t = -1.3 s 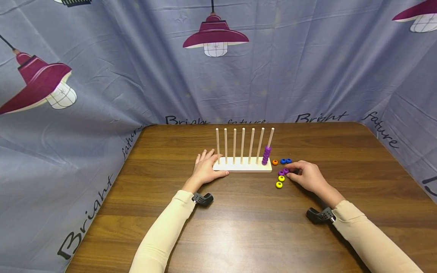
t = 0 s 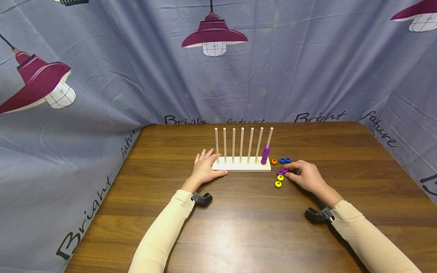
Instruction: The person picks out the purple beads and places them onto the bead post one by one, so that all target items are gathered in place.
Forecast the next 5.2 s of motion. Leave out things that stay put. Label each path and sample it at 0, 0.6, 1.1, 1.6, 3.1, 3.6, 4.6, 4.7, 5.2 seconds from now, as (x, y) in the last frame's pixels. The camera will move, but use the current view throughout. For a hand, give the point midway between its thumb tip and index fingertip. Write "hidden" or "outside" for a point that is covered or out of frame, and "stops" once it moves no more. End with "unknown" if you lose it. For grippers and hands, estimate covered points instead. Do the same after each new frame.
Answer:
purple bead: (285, 171) (285, 170) (285, 171) (280, 172) (278, 170) (279, 163) (279, 155) stops
right hand: (290, 172) (290, 171) (290, 172) (288, 172) (282, 171) (282, 163) (283, 156) stops

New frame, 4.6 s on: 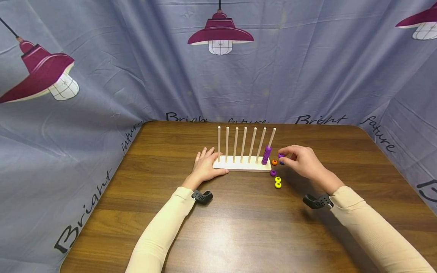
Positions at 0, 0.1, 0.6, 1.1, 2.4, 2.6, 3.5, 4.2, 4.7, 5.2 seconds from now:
purple bead: (281, 155) (281, 154) (282, 153) (280, 154) (277, 134) (279, 128) (274, 130) (274, 131) (269, 145) (269, 145)
right hand: (285, 157) (285, 156) (285, 154) (284, 155) (281, 134) (281, 130) (278, 130) (277, 131) (278, 132) (280, 139)

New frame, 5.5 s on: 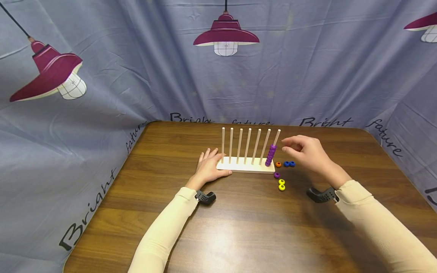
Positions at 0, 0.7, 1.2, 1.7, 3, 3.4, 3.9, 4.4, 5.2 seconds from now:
right hand: (287, 147) (292, 170) (293, 183) (292, 187) (295, 190) (295, 190) (288, 180) (281, 174) (280, 176)

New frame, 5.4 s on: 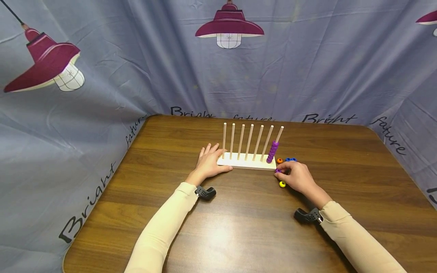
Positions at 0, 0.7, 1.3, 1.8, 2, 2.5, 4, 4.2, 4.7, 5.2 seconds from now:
purple bead: (278, 171) (281, 165) (290, 150) (295, 136) (294, 131) (291, 123) (282, 129) (281, 129) (280, 134) (277, 141)
right hand: (282, 173) (285, 166) (292, 152) (296, 137) (296, 132) (292, 125) (285, 129) (285, 130) stops

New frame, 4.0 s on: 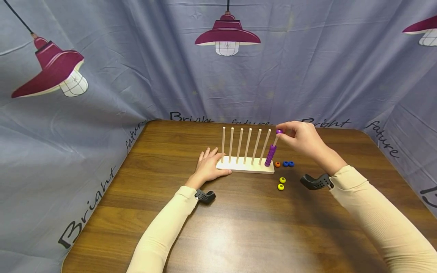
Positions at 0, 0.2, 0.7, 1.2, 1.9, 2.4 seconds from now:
purple bead: (279, 132) (278, 133) (277, 137) (274, 144) stops
right hand: (282, 132) (282, 134) (283, 134) (283, 136) (285, 141) unknown

